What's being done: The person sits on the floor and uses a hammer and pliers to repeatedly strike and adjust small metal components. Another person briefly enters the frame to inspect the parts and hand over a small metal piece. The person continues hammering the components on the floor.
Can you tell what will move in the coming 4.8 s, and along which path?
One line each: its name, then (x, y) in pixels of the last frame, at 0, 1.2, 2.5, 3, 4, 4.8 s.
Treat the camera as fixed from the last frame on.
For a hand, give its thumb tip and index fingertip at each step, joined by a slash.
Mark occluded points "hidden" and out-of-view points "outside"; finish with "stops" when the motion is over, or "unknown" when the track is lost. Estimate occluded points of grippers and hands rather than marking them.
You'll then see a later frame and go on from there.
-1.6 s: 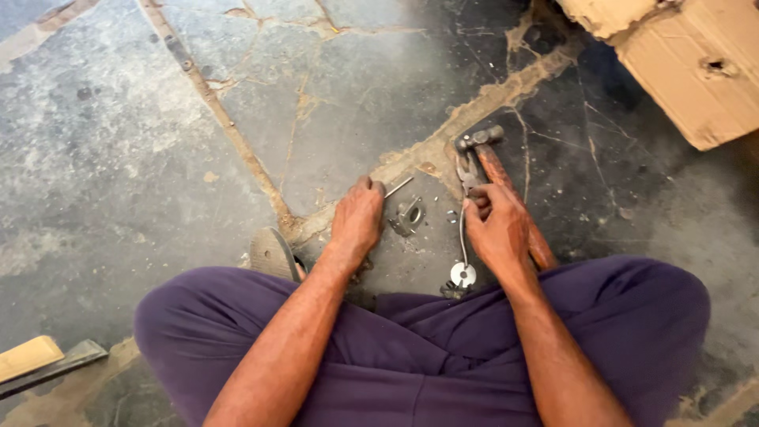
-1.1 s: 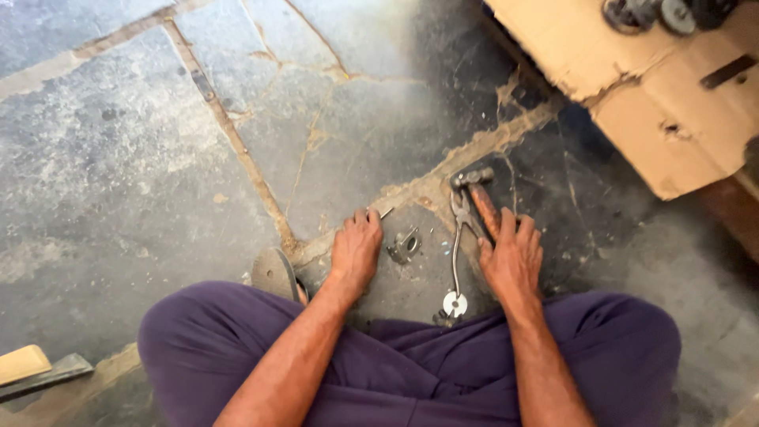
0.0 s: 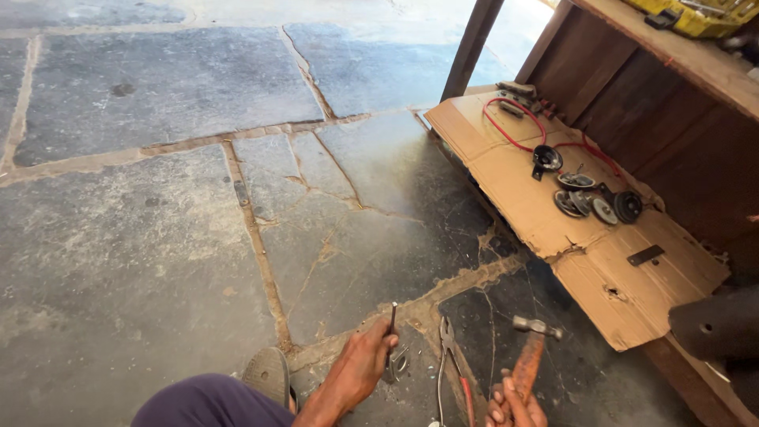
ball-peen hammer with wooden handle: (527, 365) (497, 378) (495, 394) (501, 395) (455, 413) (472, 411)
thin steel punch: (393, 323) (395, 360) (409, 372) stops
left hand: (392, 339)/(390, 337) (397, 376)/(389, 364) (406, 380)/(399, 372) (406, 380)/(405, 371) (397, 384)/(407, 374) (405, 381)/(406, 372)
right hand: (505, 368)/(500, 356) (480, 382)/(479, 374) (484, 424)/(476, 405) (487, 424)/(484, 426) outside/(473, 402) outside/(494, 396)

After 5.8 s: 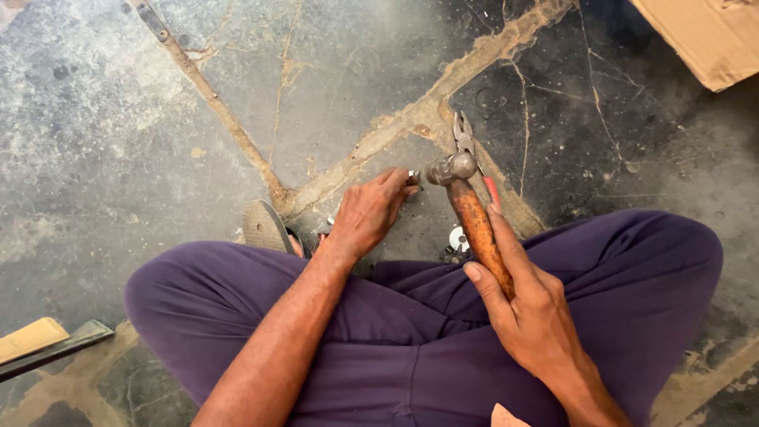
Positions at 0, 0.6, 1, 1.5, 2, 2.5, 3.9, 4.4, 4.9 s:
ball-peen hammer with wooden handle: (474, 223) (467, 222) (457, 225) (491, 231) (492, 214) (484, 217) (484, 211) (467, 223) (461, 224)
left hand: (414, 190)/(403, 184) (407, 199)/(408, 187) (407, 197)/(405, 189) (402, 200)/(408, 185) (408, 186)/(404, 177) (406, 189)/(406, 180) stops
right hand: (472, 270)/(499, 209) (461, 266)/(487, 204) (456, 265)/(477, 208) (467, 261)/(502, 206) (482, 248)/(515, 194) (476, 252)/(505, 197) (475, 248)/(507, 193) (460, 258)/(488, 200) (456, 261)/(480, 203)

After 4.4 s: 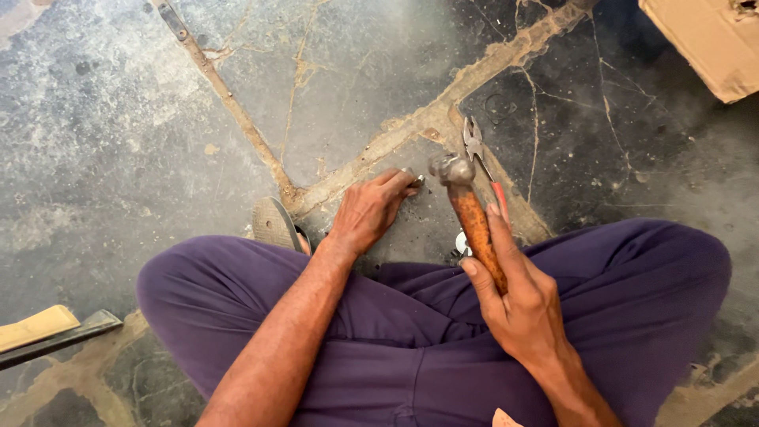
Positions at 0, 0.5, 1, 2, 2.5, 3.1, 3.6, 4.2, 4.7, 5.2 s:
ball-peen hammer with wooden handle: (474, 225) (468, 226) (505, 229) (475, 218) (459, 218) (481, 214) (477, 216) (472, 218) (519, 228) (453, 222)
left hand: (411, 192)/(411, 181) (410, 192)/(412, 179) (408, 192)/(413, 182) (408, 187)/(411, 177) (405, 188)/(412, 179) (402, 185)/(408, 174) (405, 185)/(407, 171) (404, 186)/(407, 173) (402, 186)/(408, 174) (400, 181)/(404, 167)
right hand: (467, 260)/(496, 203) (462, 263)/(488, 206) (481, 262)/(530, 202) (473, 253)/(500, 197) (457, 259)/(480, 201) (477, 251)/(508, 200) (471, 253)/(502, 200) (464, 255)/(495, 204) (494, 264)/(543, 206) (453, 255)/(474, 203)

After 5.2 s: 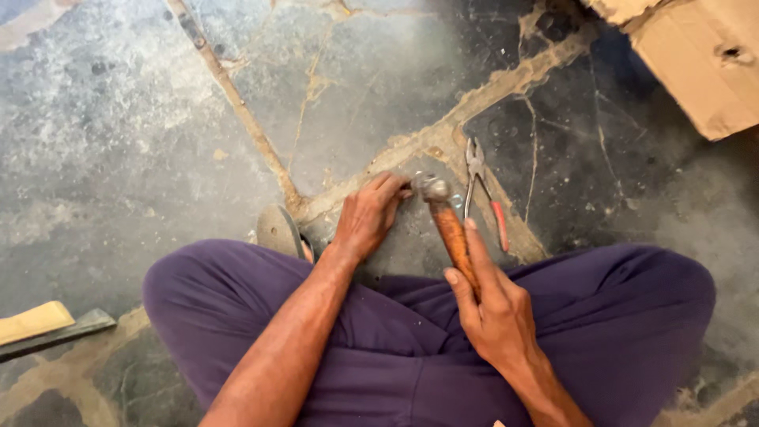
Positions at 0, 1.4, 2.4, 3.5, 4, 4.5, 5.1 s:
ball-peen hammer with wooden handle: (453, 237) (479, 236) (466, 231) (530, 255) (460, 227) (463, 232) (438, 227)
left hand: (402, 196)/(407, 182) (397, 198)/(399, 189) stops
right hand: (452, 269)/(474, 220) (469, 280)/(506, 221) (462, 263)/(488, 216) (488, 277)/(545, 220) (455, 265)/(482, 217) (457, 267)/(485, 217) (439, 260)/(455, 206)

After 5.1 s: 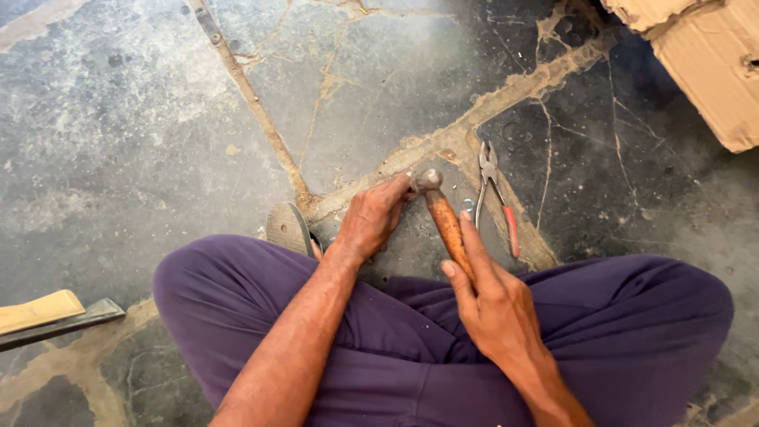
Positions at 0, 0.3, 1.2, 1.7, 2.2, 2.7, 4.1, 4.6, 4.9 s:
ball-peen hammer with wooden handle: (449, 230) (573, 277) (471, 232) (463, 238) (600, 306) (471, 229) (465, 241) (629, 301) (452, 233)
right hand: (449, 263)/(468, 210) (483, 280)/(515, 238) (465, 267)/(494, 221) (458, 272)/(485, 223) (514, 298)/(513, 279) (466, 265)/(496, 219) (460, 274)/(490, 225) (507, 288)/(540, 248) (455, 272)/(477, 223)

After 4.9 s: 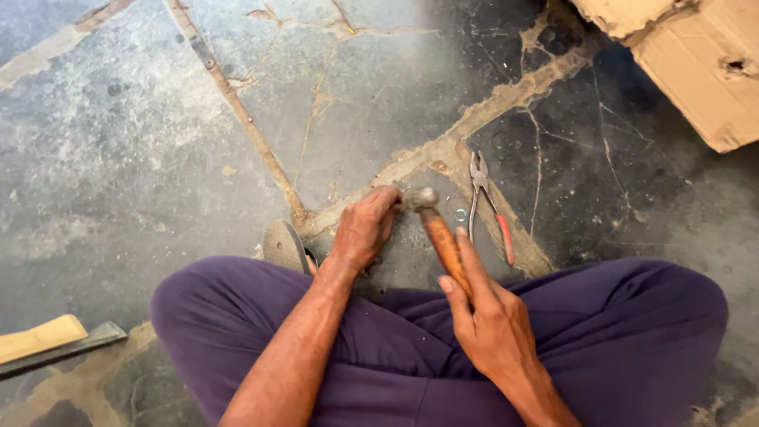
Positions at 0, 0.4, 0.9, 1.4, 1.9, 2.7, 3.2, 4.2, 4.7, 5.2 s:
ball-peen hammer with wooden handle: (444, 243) (465, 244) (443, 233) (588, 309) (470, 238) (472, 229) (451, 232) (470, 229) (447, 225) (632, 314)
right hand: (448, 282)/(467, 232) (459, 275)/(489, 226) (441, 267)/(463, 215) (482, 301)/(509, 261) (459, 273)/(480, 237) (467, 267)/(497, 220) (441, 257)/(455, 221) (455, 251)/(480, 216) (443, 252)/(464, 210) (536, 291)/(593, 231)

